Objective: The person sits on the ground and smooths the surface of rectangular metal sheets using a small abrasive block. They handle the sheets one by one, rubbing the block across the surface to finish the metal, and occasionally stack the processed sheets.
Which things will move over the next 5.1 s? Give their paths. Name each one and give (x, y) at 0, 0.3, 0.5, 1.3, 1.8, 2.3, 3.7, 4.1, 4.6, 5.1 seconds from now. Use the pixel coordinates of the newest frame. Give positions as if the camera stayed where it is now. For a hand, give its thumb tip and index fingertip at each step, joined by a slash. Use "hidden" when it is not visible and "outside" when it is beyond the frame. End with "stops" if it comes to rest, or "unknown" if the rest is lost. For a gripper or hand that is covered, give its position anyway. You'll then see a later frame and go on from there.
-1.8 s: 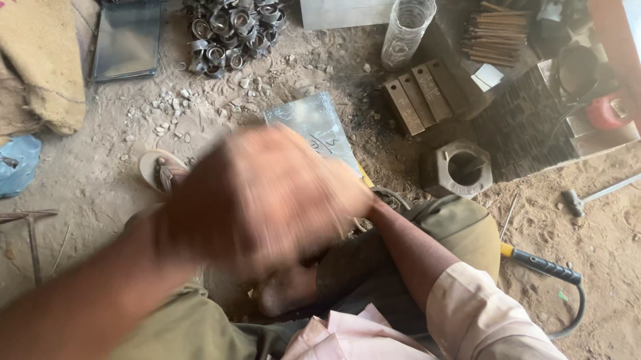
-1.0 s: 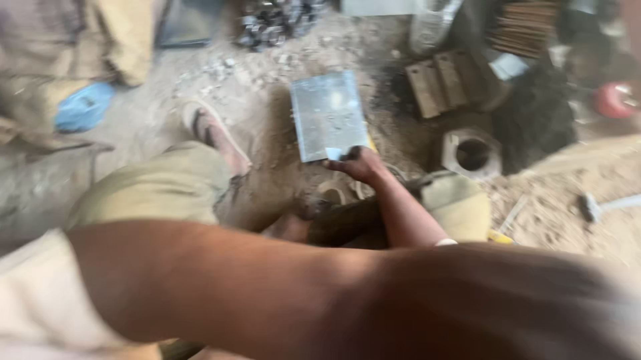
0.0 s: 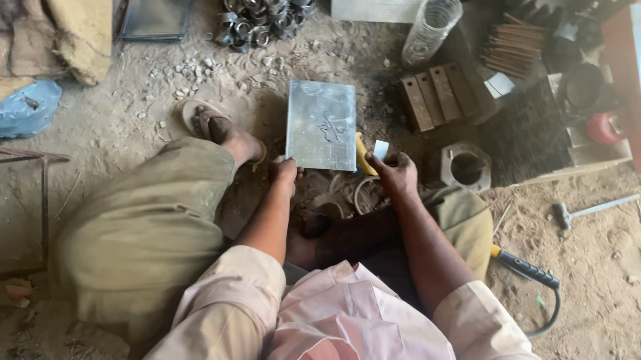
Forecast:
rectangular metal sheet with black writing: (322, 126) (328, 123) (333, 118) (334, 109) (338, 109) (329, 107) (326, 103) (325, 102) (323, 106) (332, 113)
small square metal piece: (381, 150) (363, 146) (339, 149) (300, 141) (302, 139) (296, 141) (293, 138) (293, 140) (292, 141) (300, 149)
left hand: (294, 159)/(296, 158) (295, 159)/(298, 158) (299, 156)/(302, 157) (292, 155)/(291, 145) (293, 155)/(293, 146) (296, 135)/(296, 141) (292, 133)/(295, 140) (293, 134)/(295, 141) (295, 135)/(294, 144) (300, 146)/(297, 148)
right hand: (367, 155)/(382, 165) (351, 157)/(371, 157) (334, 164)/(353, 152) (302, 155)/(307, 133) (304, 150)/(309, 131) (310, 124)/(309, 113) (305, 128)/(308, 120) (307, 138)/(311, 130) (304, 170)/(304, 166) (325, 146)/(326, 156)

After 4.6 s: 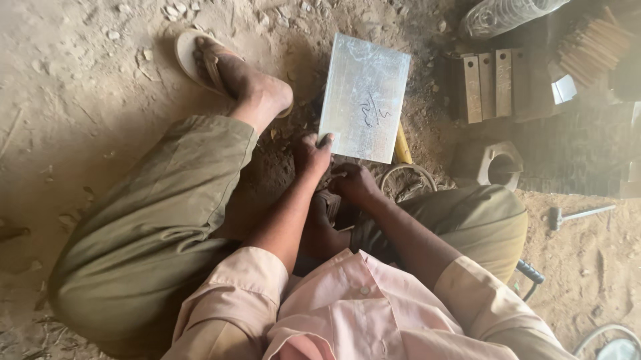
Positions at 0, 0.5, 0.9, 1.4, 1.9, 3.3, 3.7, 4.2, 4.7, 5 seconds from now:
rectangular metal sheet with black writing: (365, 98) (376, 109) (390, 135) (374, 108) (369, 106) (369, 103) (366, 98) (361, 93) (361, 96) (363, 98)
small square metal piece: (327, 142) (333, 152) (323, 121) (330, 137) (319, 132) (320, 130) (315, 127) stops
small ring-handled scribing tool: hidden hidden hidden hidden (343, 116) (343, 107) (323, 110) (315, 111) (328, 114) (334, 115)
left hand: (334, 136)/(328, 144) (335, 149)/(328, 148) (316, 119)/(315, 120) (328, 132)/(327, 137) (303, 143)/(302, 136) (312, 126)/(303, 127) (316, 122)/(313, 124) (313, 122)/(312, 125) (313, 120)/(313, 130) (314, 120)/(314, 130)
right hand: (335, 180)/(335, 173) (366, 156)/(362, 166) (411, 176)/(415, 185) (438, 126)/(437, 127) (330, 148)/(335, 123) (341, 113)/(337, 109) (328, 110)/(322, 109) (317, 110)/(310, 109) (331, 113)/(324, 113) (334, 117)/(337, 109)

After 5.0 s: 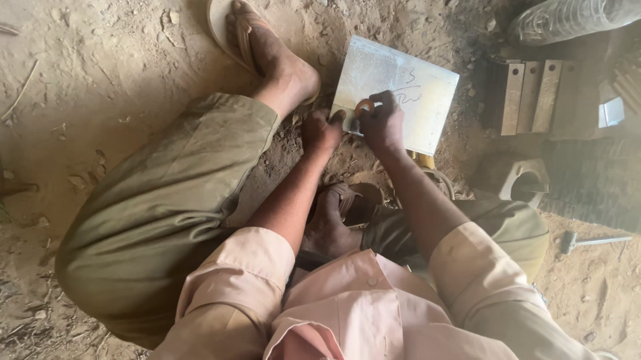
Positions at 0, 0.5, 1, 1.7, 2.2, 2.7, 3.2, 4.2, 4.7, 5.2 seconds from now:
rectangular metal sheet with black writing: (398, 94) (402, 94) (396, 99) (401, 119) (398, 94) (401, 92) (397, 90) (400, 88) (391, 79) (389, 80)
small square metal piece: (342, 117) (346, 118) (344, 118) (355, 143) (357, 126) (356, 133) (354, 130) (356, 130) (346, 124) (344, 127)
left hand: (342, 110)/(340, 120) (345, 109)/(340, 124) (354, 120)/(339, 116) (353, 133)/(351, 137) (360, 120)/(353, 122) (339, 144)/(338, 132) (329, 137)/(336, 129) (344, 131)/(330, 119) (349, 123)/(348, 127) (346, 124)/(345, 127)
right hand: (364, 109)/(368, 102) (369, 110)/(372, 106) (370, 142)/(364, 146) (426, 146)/(428, 153) (433, 121)/(430, 124) (359, 139)/(366, 125) (360, 150)/(365, 126) (378, 126)/(375, 116) (364, 112)/(357, 109) (357, 111)/(347, 109)

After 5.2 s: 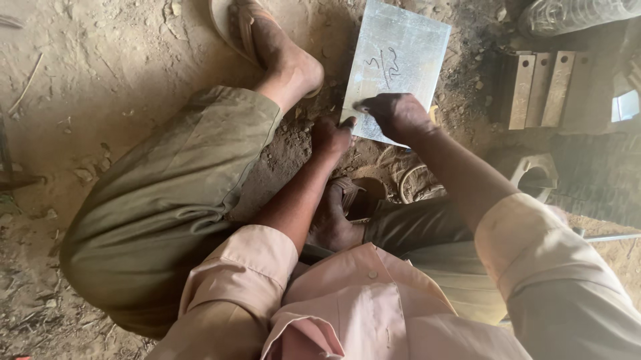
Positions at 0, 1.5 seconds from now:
right hand: (364, 105)/(353, 103) (361, 157)/(363, 151)

